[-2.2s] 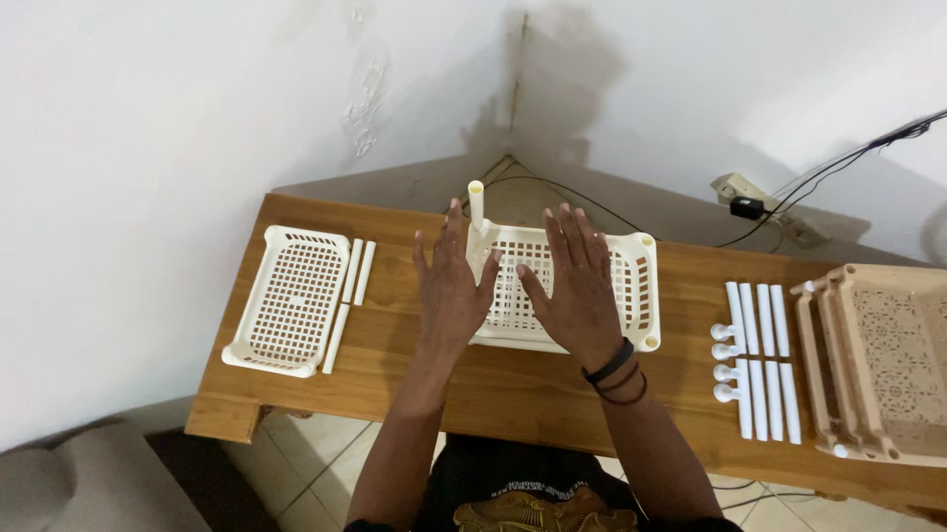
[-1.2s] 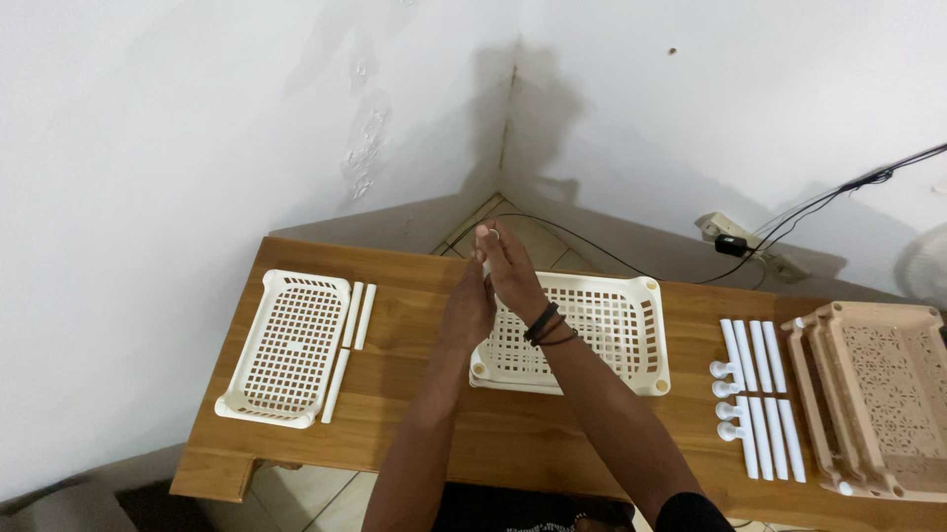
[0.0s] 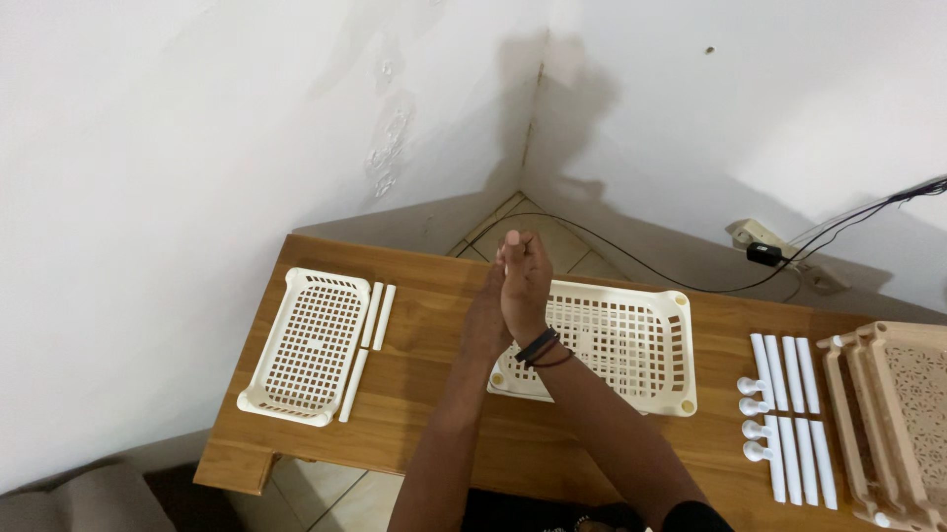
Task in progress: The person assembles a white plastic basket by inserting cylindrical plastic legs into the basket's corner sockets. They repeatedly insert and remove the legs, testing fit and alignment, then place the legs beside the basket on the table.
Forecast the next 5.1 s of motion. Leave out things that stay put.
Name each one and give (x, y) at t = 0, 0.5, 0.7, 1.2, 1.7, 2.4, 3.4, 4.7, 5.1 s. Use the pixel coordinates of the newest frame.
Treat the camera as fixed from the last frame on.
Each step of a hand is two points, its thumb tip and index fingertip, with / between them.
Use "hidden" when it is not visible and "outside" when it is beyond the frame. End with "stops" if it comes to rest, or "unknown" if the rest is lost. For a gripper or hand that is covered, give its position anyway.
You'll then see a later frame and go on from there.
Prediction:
cream plastic cylindrical leg: (505, 254) (508, 259) (509, 261) (513, 266) (512, 269) (510, 273) (521, 265) (512, 276) (513, 275)
left hand: (527, 294)/(500, 254) (520, 279)/(507, 262) (519, 280)/(509, 268) (516, 286)/(508, 262) (519, 283)/(509, 267) (514, 294)/(510, 277) (524, 300)/(517, 271) stops
right hand: (514, 239)/(507, 260) (503, 215)/(531, 249) (498, 226)/(534, 243) (525, 234)/(515, 253) (505, 216)/(532, 248) (517, 219)/(520, 264) (503, 246)/(510, 270) (514, 207)/(520, 247) (492, 214)/(527, 241)

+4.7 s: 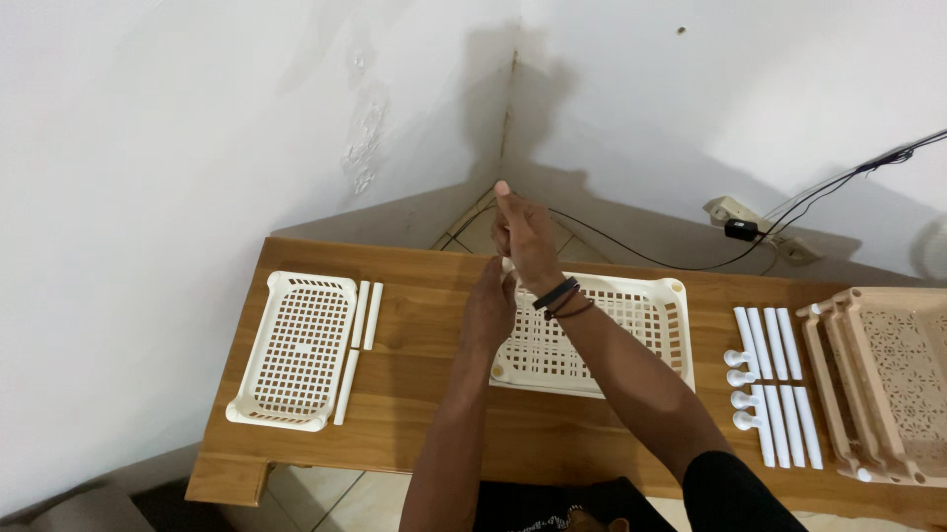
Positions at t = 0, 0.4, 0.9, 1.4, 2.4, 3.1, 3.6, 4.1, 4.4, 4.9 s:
cream plastic cylindrical leg: (507, 259) (508, 258) (509, 257) (508, 255) (507, 249) (516, 246) (604, 270) (611, 309) (607, 320) (608, 329)
left hand: (514, 268)/(500, 251) (514, 267)/(503, 253) (511, 271)/(506, 257) (514, 270)/(502, 255) (511, 270)/(506, 254) (514, 271)/(501, 247) (566, 291)/(560, 263) (581, 319)/(566, 300) (576, 327)/(564, 306) (571, 330)/(568, 313)
right hand: (505, 190)/(513, 230) (484, 198)/(520, 224) (512, 209)/(512, 243) (497, 201)/(529, 232) (504, 252)/(504, 221) (516, 250)/(514, 217) (654, 275)/(650, 246) (666, 327)/(661, 305) (659, 342)/(654, 319) (663, 351)/(660, 328)

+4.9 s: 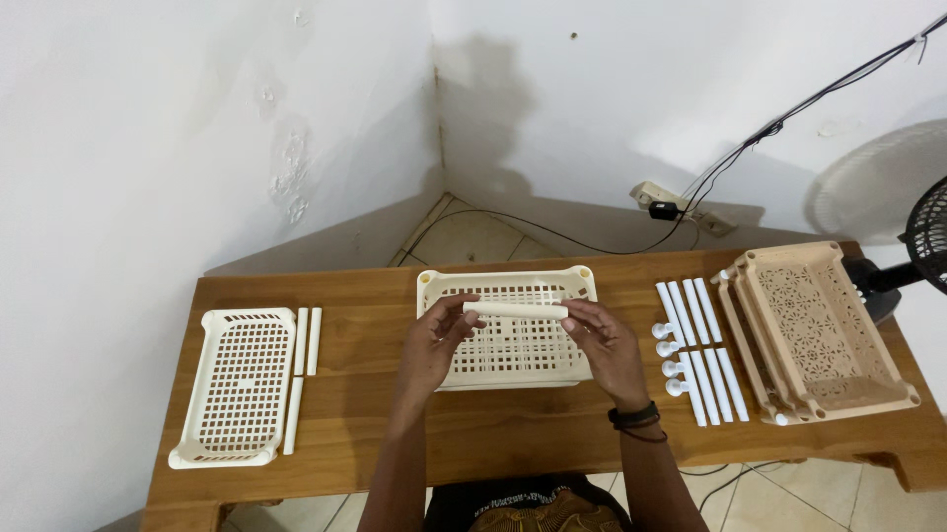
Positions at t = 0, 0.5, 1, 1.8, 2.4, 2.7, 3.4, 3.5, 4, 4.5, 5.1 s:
cream plastic cylindrical leg: (515, 310) (514, 315) (522, 325) (518, 324) (528, 324) (522, 327) (510, 315) (516, 300) (532, 321) (537, 316) (529, 299)
left hand: (476, 315)/(477, 300) (472, 317)/(475, 323) (472, 314)/(474, 341) (476, 325)/(476, 330) (499, 339)/(500, 318) (509, 341)/(507, 320) (520, 331)/(513, 313) (522, 335)/(513, 315) (518, 347)/(508, 327) (512, 333)/(510, 316) (493, 307)/(485, 285)
right hand: (568, 324)/(565, 303) (567, 325)/(564, 303) (569, 331)/(565, 317) (570, 334)/(565, 319) (574, 328)/(563, 310) (560, 327)/(541, 318) (534, 335)/(519, 325) (537, 334)/(519, 329) (564, 317)/(559, 300) (587, 317)/(581, 304) (580, 306)/(576, 288)

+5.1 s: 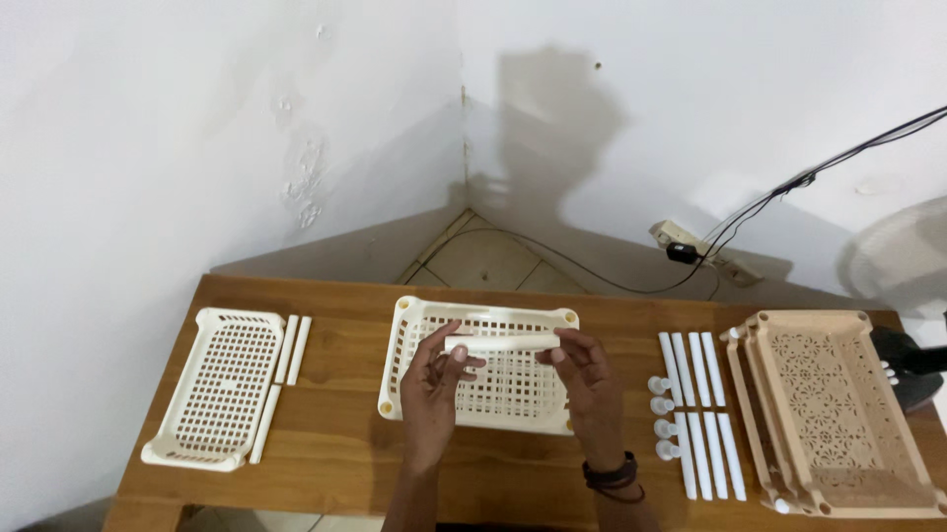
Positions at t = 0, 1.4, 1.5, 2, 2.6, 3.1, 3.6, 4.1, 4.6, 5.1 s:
cream plastic cylindrical leg: (503, 343) (473, 320) (473, 323) (484, 348) (493, 358) (483, 359) (491, 349) (496, 346) (482, 345) (467, 355)
left hand: (462, 349)/(460, 323) (409, 321)/(429, 298) (408, 324)/(431, 309) (416, 339)/(437, 349) (432, 335)/(443, 373) (419, 330)/(429, 368) (426, 330)/(442, 354) (436, 343)/(458, 333) (427, 341)/(444, 331) (429, 354)/(449, 346)
right hand: (557, 355)/(556, 335) (528, 334)/(531, 315) (530, 338)/(530, 321) (544, 358)/(538, 348) (552, 366)/(544, 346) (522, 373)/(529, 351) (532, 364)/(536, 345) (537, 359)/(545, 337) (534, 354)/(537, 352) (519, 377)/(518, 368)

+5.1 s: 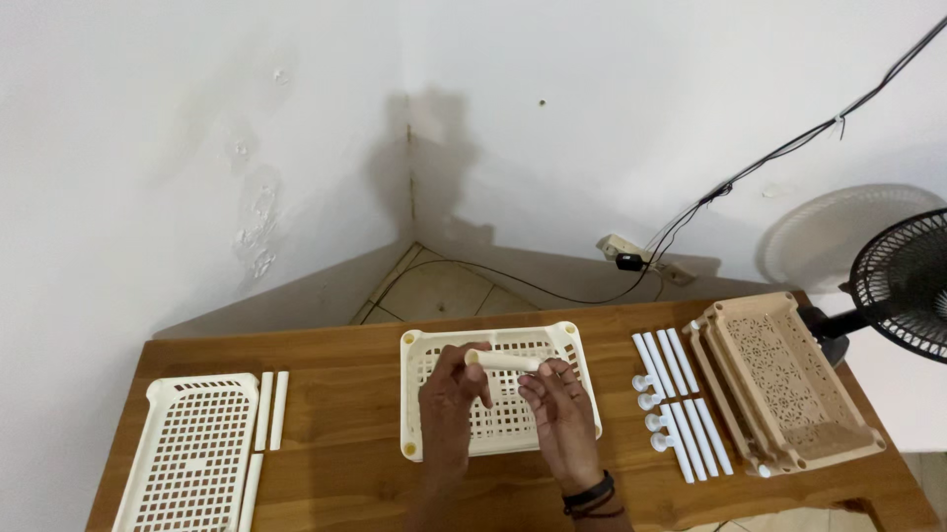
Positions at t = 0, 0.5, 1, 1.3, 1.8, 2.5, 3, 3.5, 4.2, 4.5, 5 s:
cream plastic cylindrical leg: (503, 361) (540, 366) (533, 366) (531, 361) (533, 349) (483, 364) (382, 411) (324, 463) (324, 457) (355, 432) (458, 383)
left hand: (480, 363)/(489, 354) (558, 419)/(555, 404) (541, 413)/(525, 384) (531, 403)/(527, 388) (502, 333)/(514, 317) (455, 324)/(470, 305) (340, 382)/(366, 372) (263, 443)/(303, 425) (257, 442)/(311, 425) (299, 404)/(346, 393) (442, 327)/(470, 341)
right hand: (550, 374)/(544, 366) (540, 315)/(518, 322) (536, 310)/(517, 321) (545, 312)/(529, 309) (556, 369)/(543, 350) (500, 393)/(488, 378) (408, 434)/(397, 423) (354, 475)/(338, 473) (359, 460)/(343, 484) (387, 441)/(367, 468) (468, 401)/(446, 414)

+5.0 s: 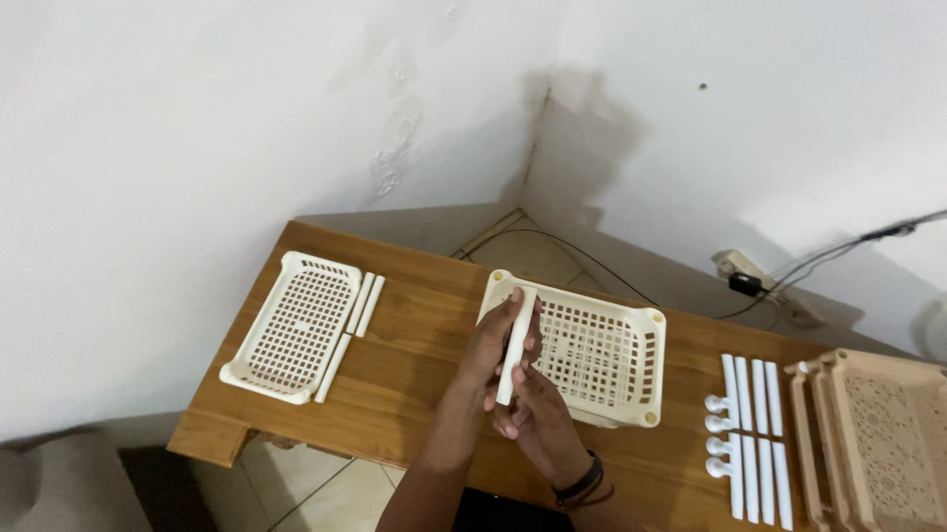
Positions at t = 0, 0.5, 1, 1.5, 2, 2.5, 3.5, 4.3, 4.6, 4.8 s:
cream plastic cylindrical leg: (516, 346) (558, 332) (571, 362) (556, 383) (496, 370) (412, 351) (344, 358) (362, 368) (373, 367) (375, 367)
left hand: (517, 287)/(540, 311) (543, 304)/(567, 311) (558, 377)/(579, 371) (541, 413)/(547, 399) (493, 414)/(495, 403) (394, 360)/(422, 366) (349, 322)/(360, 319) (365, 334)/(373, 329) (343, 326)/(351, 317) (333, 332)/(340, 325)
right hand: (522, 367)/(496, 372) (580, 360)/(560, 361) (588, 342)/(570, 331) (572, 340)/(551, 325) (509, 328)/(494, 310) (423, 332)/(409, 326) (347, 362)/(361, 348) (360, 360)/(382, 348) (367, 358)/(389, 345) (369, 359)/(389, 348)

